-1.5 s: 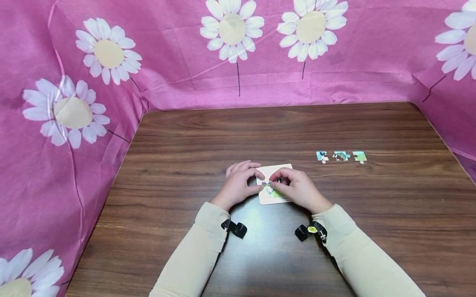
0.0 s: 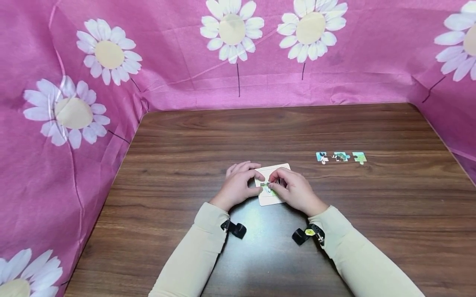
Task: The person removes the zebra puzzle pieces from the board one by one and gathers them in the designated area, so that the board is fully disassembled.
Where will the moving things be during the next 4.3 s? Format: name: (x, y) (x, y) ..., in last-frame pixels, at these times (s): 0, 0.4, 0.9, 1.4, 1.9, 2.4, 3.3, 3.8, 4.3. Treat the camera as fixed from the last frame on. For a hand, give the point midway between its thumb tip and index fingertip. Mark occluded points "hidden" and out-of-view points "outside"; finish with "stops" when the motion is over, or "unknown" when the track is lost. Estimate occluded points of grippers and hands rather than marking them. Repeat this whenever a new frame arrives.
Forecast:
pink and green puzzle piece: (266, 185) (265, 184) (266, 184) (267, 183) (269, 182) (271, 180) (281, 176) (293, 178) (312, 175)
right hand: (275, 185) (272, 183) (272, 185) (274, 182) (276, 180) (279, 175) (294, 174) (306, 177) (325, 175)

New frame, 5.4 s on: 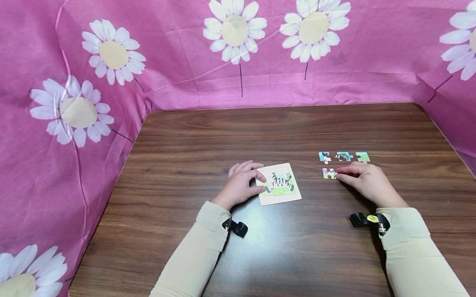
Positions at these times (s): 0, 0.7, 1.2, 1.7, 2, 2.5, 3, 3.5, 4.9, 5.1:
right hand: (344, 174) (344, 173) (330, 171) (293, 179) (284, 180) (279, 185) (278, 183) (281, 185) (284, 185) (285, 185)

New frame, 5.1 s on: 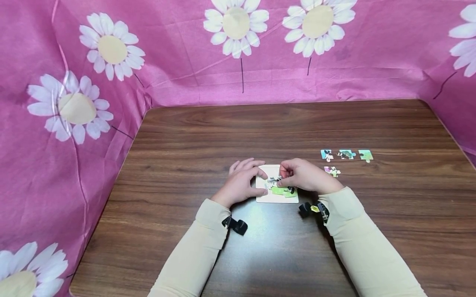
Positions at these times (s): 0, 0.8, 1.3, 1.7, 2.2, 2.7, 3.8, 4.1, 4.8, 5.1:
zebra-striped puzzle piece: (274, 180) (271, 176) (266, 174) (265, 172) (270, 167) (300, 167) (343, 167) (337, 168) (333, 166) (341, 167)
right hand: (287, 183) (282, 172) (273, 169) (273, 175) (280, 170) (311, 169) (355, 169) (348, 169) (345, 168) (353, 168)

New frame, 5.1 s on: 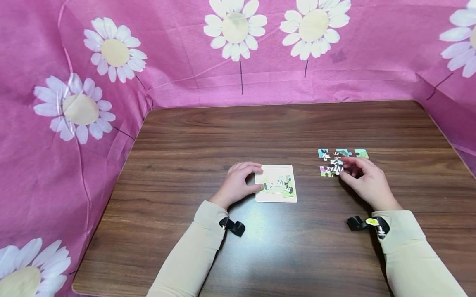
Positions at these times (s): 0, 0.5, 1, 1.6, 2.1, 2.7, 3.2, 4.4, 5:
zebra-striped puzzle piece: (337, 166) (346, 168) stops
right hand: (348, 167) (358, 169) (359, 169) (360, 169) (341, 169) (300, 181) (292, 183) (300, 181) (289, 177)

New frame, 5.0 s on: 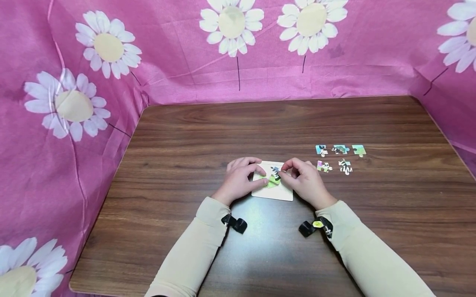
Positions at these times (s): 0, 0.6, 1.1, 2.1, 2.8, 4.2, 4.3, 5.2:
blue-green striped puzzle piece: (277, 172) (272, 170) (290, 156) (300, 163) (338, 160) (362, 165) stops
right hand: (287, 174) (281, 170) (298, 157) (314, 159) (355, 156) (379, 162) (378, 163) (385, 156)

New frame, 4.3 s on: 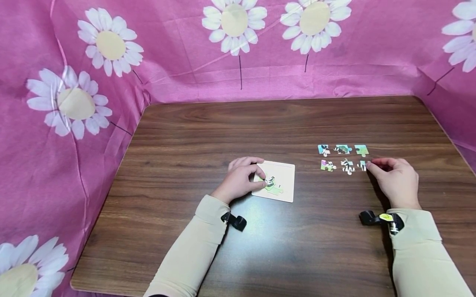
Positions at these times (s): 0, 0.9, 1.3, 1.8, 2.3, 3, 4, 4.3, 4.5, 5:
joined green puzzle pieces: (272, 186) (272, 186) (271, 186) (271, 185) (270, 185) (270, 178) stops
right hand: (380, 163) (388, 156) (388, 155) (359, 157) (293, 173) (277, 178) (280, 177) (281, 176) (276, 178) (269, 182)

